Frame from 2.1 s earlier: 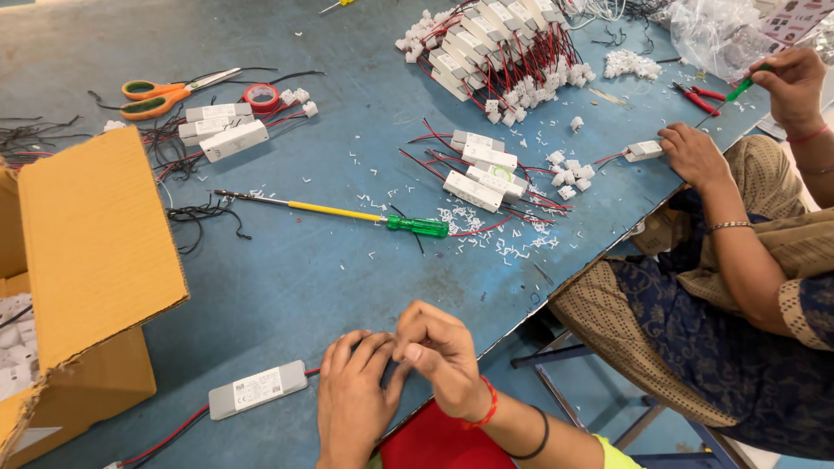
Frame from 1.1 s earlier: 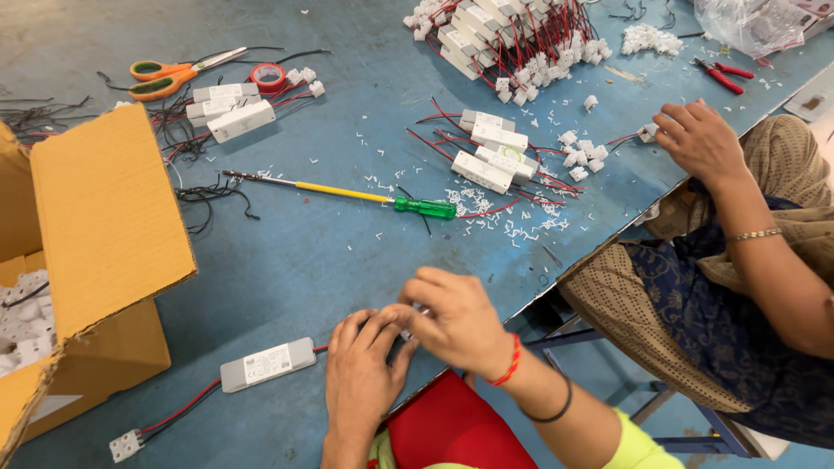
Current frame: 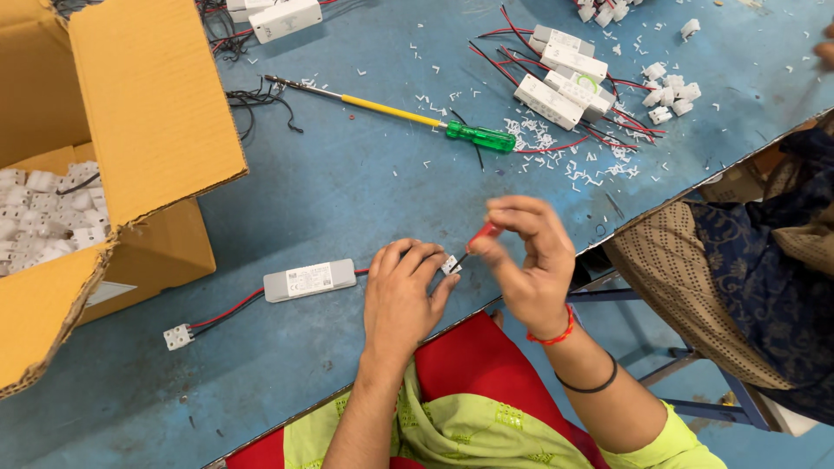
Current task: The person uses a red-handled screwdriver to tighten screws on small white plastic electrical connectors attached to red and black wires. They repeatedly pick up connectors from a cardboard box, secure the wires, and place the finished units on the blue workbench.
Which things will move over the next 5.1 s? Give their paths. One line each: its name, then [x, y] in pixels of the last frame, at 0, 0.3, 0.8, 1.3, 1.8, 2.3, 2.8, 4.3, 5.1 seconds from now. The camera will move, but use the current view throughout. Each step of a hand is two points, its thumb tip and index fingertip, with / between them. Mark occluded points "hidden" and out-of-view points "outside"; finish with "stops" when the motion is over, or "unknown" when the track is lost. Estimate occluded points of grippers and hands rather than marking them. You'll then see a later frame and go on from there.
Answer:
right hand: [481, 244]/[497, 218] [484, 248]/[492, 222] [489, 247]/[487, 229] [475, 253]/[487, 228] [464, 253]/[482, 225] [474, 248]/[486, 223] [481, 248]/[480, 227] [468, 253]/[478, 226] [472, 255]/[489, 230]

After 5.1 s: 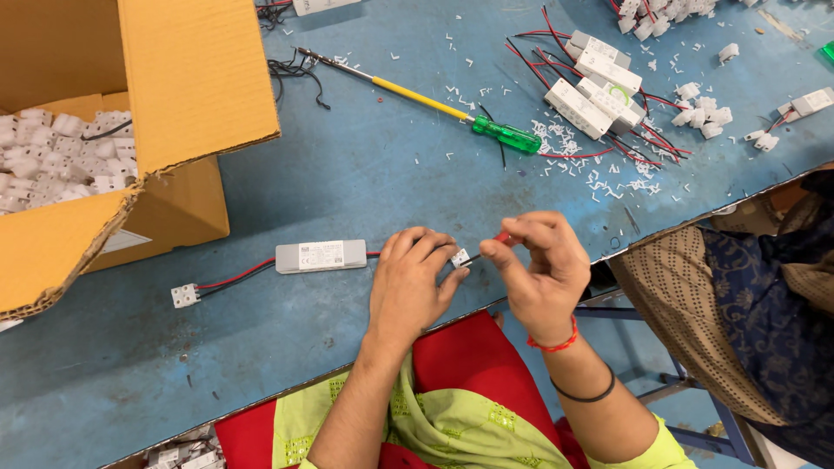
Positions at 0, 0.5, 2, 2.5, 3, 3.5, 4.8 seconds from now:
red-handled screwdriver: [496, 242] [490, 236] [480, 258] [484, 258] [483, 256] [484, 255] [488, 249]
left hand: [465, 273]/[454, 249] [464, 272]/[455, 249] [422, 265]/[419, 248] [406, 255]/[404, 245] [354, 244]/[367, 222] [424, 250]/[414, 231] [435, 255]/[428, 247]
right hand: [485, 246]/[506, 221] [494, 241]/[516, 210] [461, 275]/[452, 247] [464, 274]/[464, 252] [460, 270]/[464, 250] [461, 263]/[463, 242] [470, 253]/[466, 233]

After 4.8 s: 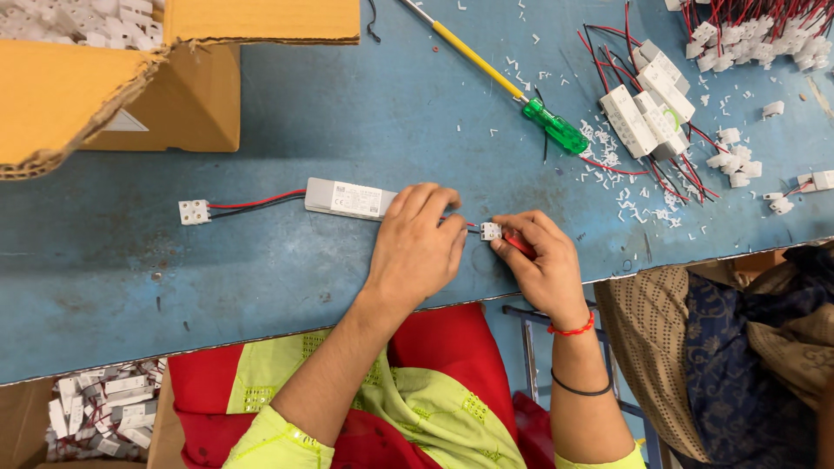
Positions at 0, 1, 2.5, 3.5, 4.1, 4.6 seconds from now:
red-handled screwdriver: [517, 244] [521, 242] [519, 244] [559, 230] [552, 235] [544, 236]
right hand: [497, 243]/[499, 221] [498, 242]/[501, 219] [497, 246]/[499, 225] [586, 227]/[606, 210] [575, 232]/[593, 212] [563, 233]/[582, 213]

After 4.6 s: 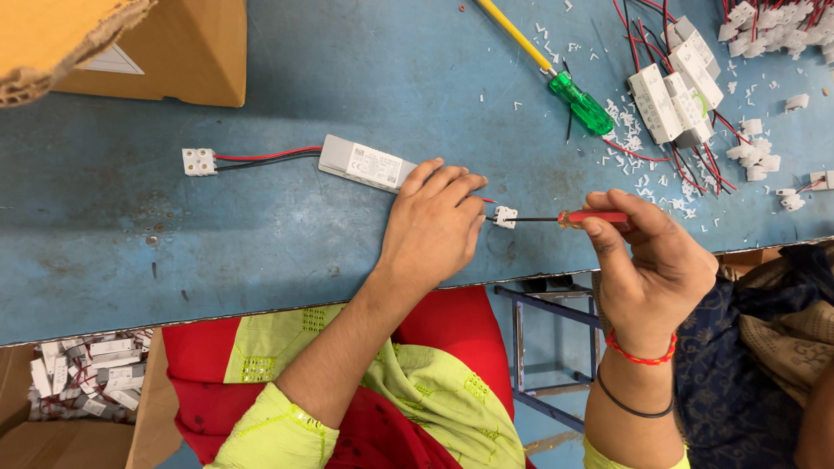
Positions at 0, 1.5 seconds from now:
left hand: [479, 217]/[476, 211] [506, 231]/[514, 176]
right hand: [589, 217]/[613, 198] [572, 215]/[597, 169]

